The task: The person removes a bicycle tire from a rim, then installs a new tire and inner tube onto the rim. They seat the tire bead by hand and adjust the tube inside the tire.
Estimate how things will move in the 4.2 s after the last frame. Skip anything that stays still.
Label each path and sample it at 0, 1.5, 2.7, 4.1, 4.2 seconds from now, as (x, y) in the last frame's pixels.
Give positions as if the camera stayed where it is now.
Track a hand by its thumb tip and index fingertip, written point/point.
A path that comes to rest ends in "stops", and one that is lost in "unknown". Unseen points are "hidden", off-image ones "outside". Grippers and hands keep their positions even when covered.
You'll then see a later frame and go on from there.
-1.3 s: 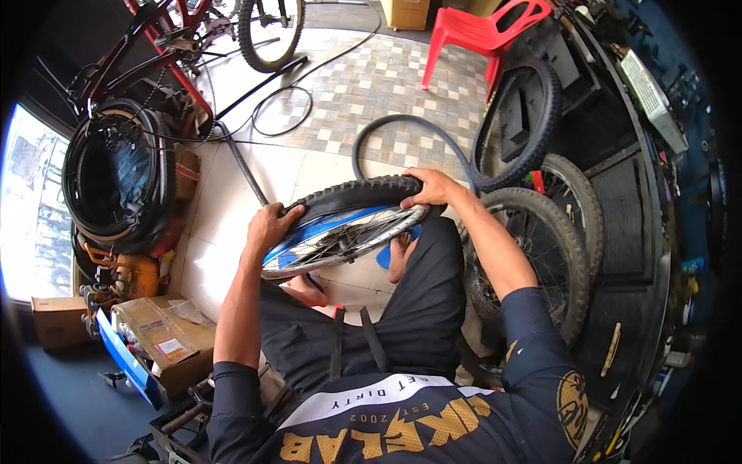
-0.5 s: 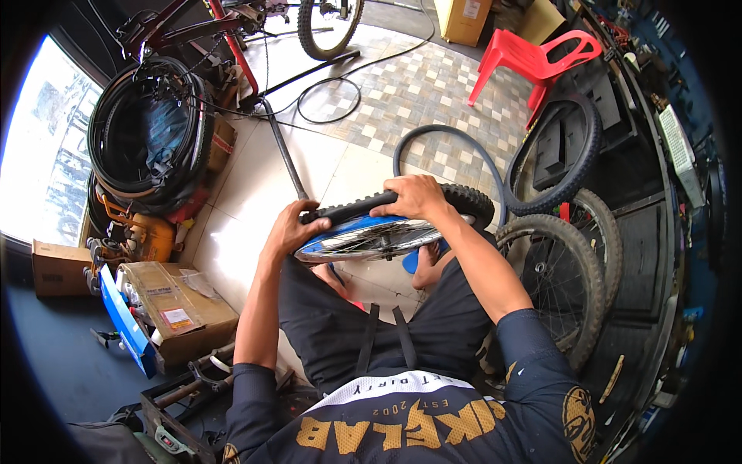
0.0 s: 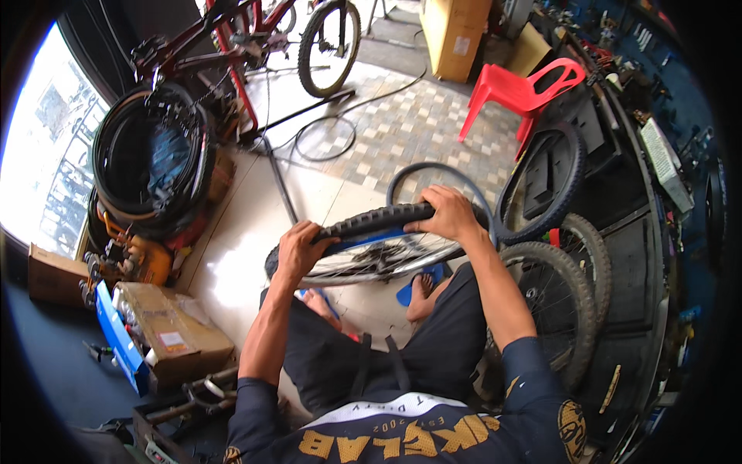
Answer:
silver spoked wheel with blue rim tape: (373, 255) (363, 261) (371, 269) (380, 284) (381, 286)
worn black knobby tire: (376, 238) (365, 243) (369, 257) (381, 283) (381, 285)
left hand: (335, 241)/(318, 237) (347, 234)/(330, 220) (367, 227)/(347, 234) (389, 289)/(379, 311) (389, 291)/(379, 313)
right hand: (407, 230)/(425, 205) (369, 230)/(390, 222) (381, 226)/(397, 226) (392, 290)/(408, 304) (392, 292)/(409, 306)

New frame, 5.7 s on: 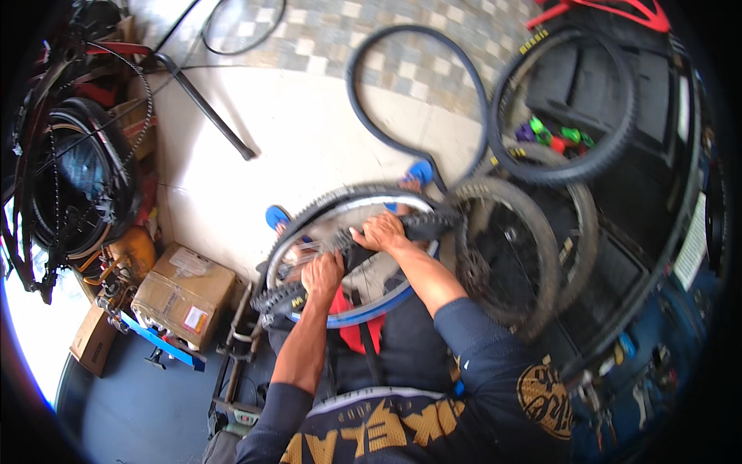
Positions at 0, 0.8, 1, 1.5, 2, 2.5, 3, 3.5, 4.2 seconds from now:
silver spoked wheel with blue rim tape: (351, 253) (300, 255) (297, 256) (250, 258) (264, 228) (285, 233) (294, 230) (306, 171) (309, 166)
worn black knobby tire: (354, 246) (317, 222) (315, 180) (356, 120) (276, 41) (206, 48) stops
left hand: (339, 255)/(330, 266) (308, 256)/(305, 252) (290, 280)/(284, 276) (261, 288)/(250, 280) (279, 257)/(267, 258) (298, 257)/(262, 248) (307, 257)/(275, 245) (288, 217)/(267, 209) (292, 207)/(264, 196)
right hand: (352, 232)/(372, 233) (309, 250)/(333, 214) (319, 198)/(343, 168) (344, 126)/(376, 129) (119, 143)/(173, 125) (216, 182)/(223, 129) (420, 228)/(433, 209) (582, 169)/(607, 168) (573, 133)/(593, 139)

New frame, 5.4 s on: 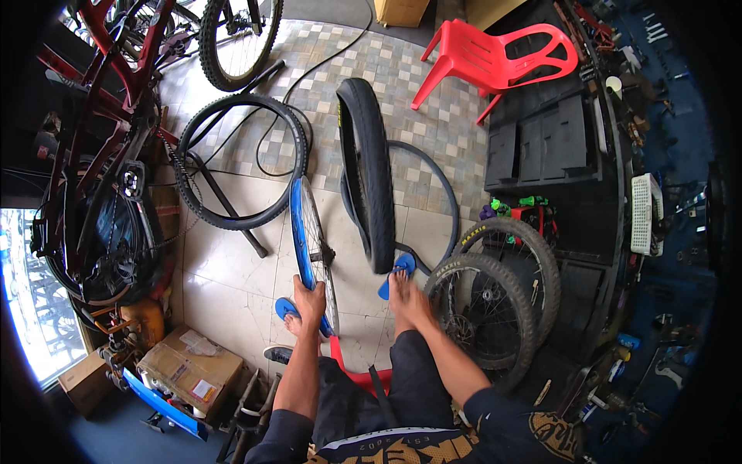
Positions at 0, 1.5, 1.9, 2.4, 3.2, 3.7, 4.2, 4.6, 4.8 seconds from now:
silver spoked wheel with blue rim tape: (313, 255) (308, 269) (310, 275) (311, 280) (318, 284) (317, 291) (326, 301) (329, 310) (330, 309)
new black tire with yellow Maxxis lettering: (366, 174) (333, 255) (330, 252) (329, 256) stops
left hand: (320, 282)/(307, 283) (324, 298)/(308, 299) (321, 294)/(303, 297) (316, 299)/(313, 304) (329, 306)/(324, 309) (332, 325)/(327, 328) (349, 345)/(331, 333) (339, 315)/(323, 313) (356, 341)/(340, 339)
right hand: (398, 297)/(409, 288) (363, 309)/(382, 268) (356, 293)/(379, 256) (361, 301)/(378, 267) (366, 304)/(385, 270) (361, 308)/(379, 273) (364, 308)/(382, 274) stops

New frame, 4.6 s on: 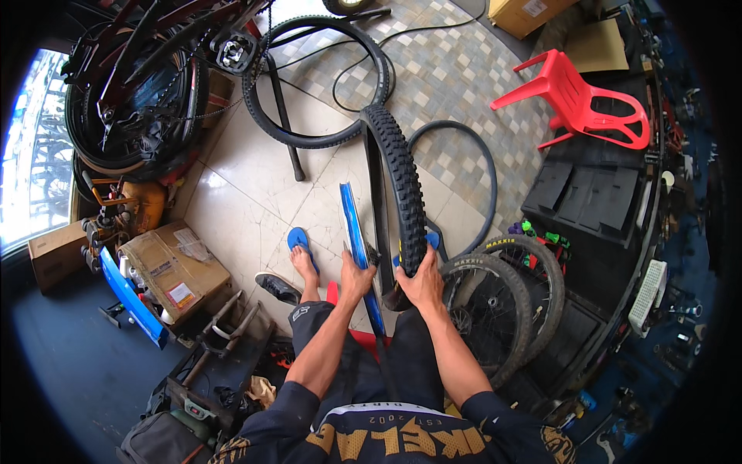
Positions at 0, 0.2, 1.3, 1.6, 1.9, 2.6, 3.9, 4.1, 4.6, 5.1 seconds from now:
silver spoked wheel with blue rim tape: (362, 255) (361, 255) (352, 221) (354, 214) (351, 206) (349, 199) (370, 214) (377, 216) (380, 220) (383, 220)
new black tire with yellow Maxxis lettering: (394, 206) (395, 206) (402, 213) (395, 223) (399, 224) (396, 225) (397, 217) stops
left hand: (371, 264)/(354, 256) (376, 296)/(359, 289) (366, 242)/(342, 216) (362, 262)/(343, 244) (349, 219)/(355, 223) (328, 194)/(353, 198) (366, 242)/(373, 226) (375, 242)/(381, 230) (381, 249)/(388, 235) (385, 242)/(392, 230)
right hand: (399, 270)/(429, 242) (402, 271)/(433, 243) (409, 268)/(448, 230) (396, 261)/(434, 232) (397, 261)/(437, 235) (399, 267)/(438, 237) (405, 247)/(437, 217) (407, 248)/(439, 218) stops

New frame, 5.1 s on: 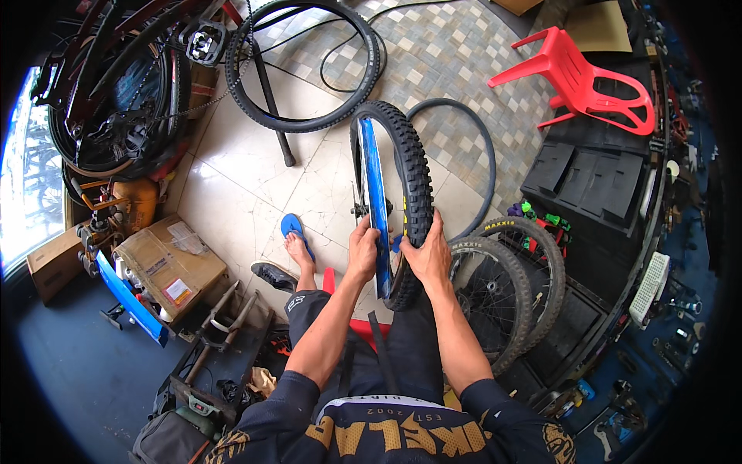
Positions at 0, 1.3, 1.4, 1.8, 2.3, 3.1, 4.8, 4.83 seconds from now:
silver spoked wheel with blue rim tape: (374, 209) (388, 194) (389, 195) (386, 196) (376, 210) (372, 226) (365, 229) (364, 230)
new black tire with yellow Maxxis lettering: (393, 204) (402, 200) (403, 202) (399, 199) (392, 210) (388, 225) (379, 228) (379, 228)
left hand: (377, 232)/(384, 218) (401, 171)/(402, 187) (404, 173)/(404, 188) (388, 178)/(399, 191) (388, 227)/(392, 237) (396, 275)/(395, 268) (384, 248)/(381, 239) (381, 245)/(378, 237)
right hand: (405, 238)/(440, 208) (425, 246)/(420, 238) (425, 247)/(421, 238) (425, 234)/(416, 232) (447, 202)/(403, 216) (413, 160)/(390, 187) (389, 170)/(377, 185) (389, 170)/(376, 186)

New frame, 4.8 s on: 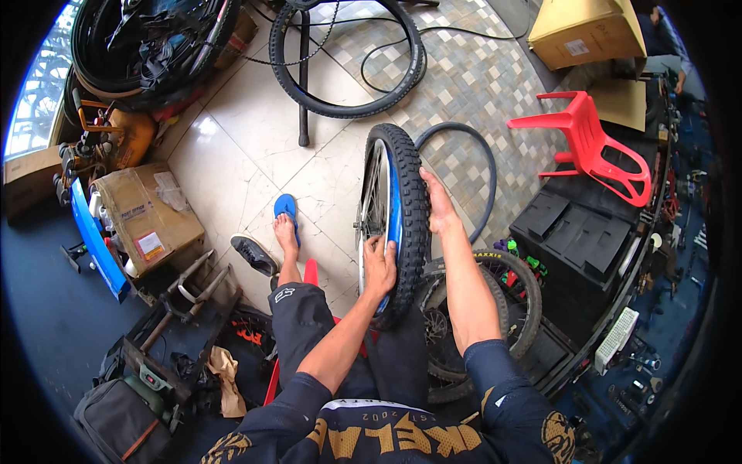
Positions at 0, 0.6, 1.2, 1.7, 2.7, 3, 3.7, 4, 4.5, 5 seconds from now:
silver spoked wheel with blue rim tape: (379, 223) (388, 213) (395, 203) (396, 204) (362, 248) (321, 279) (321, 221) (338, 195) (384, 140) (425, 132)
new black tire with yellow Maxxis lettering: (394, 225) (403, 215) (409, 207) (410, 207) (359, 254) (319, 285) (311, 225) (329, 193) (382, 121) (428, 132)
left hand: (391, 242)/(387, 234) (409, 221)/(408, 214) (413, 192)/(418, 199) (423, 179)/(424, 190) (352, 350)/(367, 327) (310, 356)/(325, 341) (331, 364)/(339, 350) (344, 343)/(355, 329) (385, 377)/(409, 351) (250, 236)/(259, 230)
right hand: (422, 171)/(403, 183) (448, 191)/(429, 195) (455, 203)/(433, 205) (453, 202)/(444, 205) (455, 235)/(464, 245) (407, 293)/(405, 303) (377, 255)/(368, 265) (375, 260)/(358, 266) (384, 230)/(360, 235) (489, 206)/(478, 198)

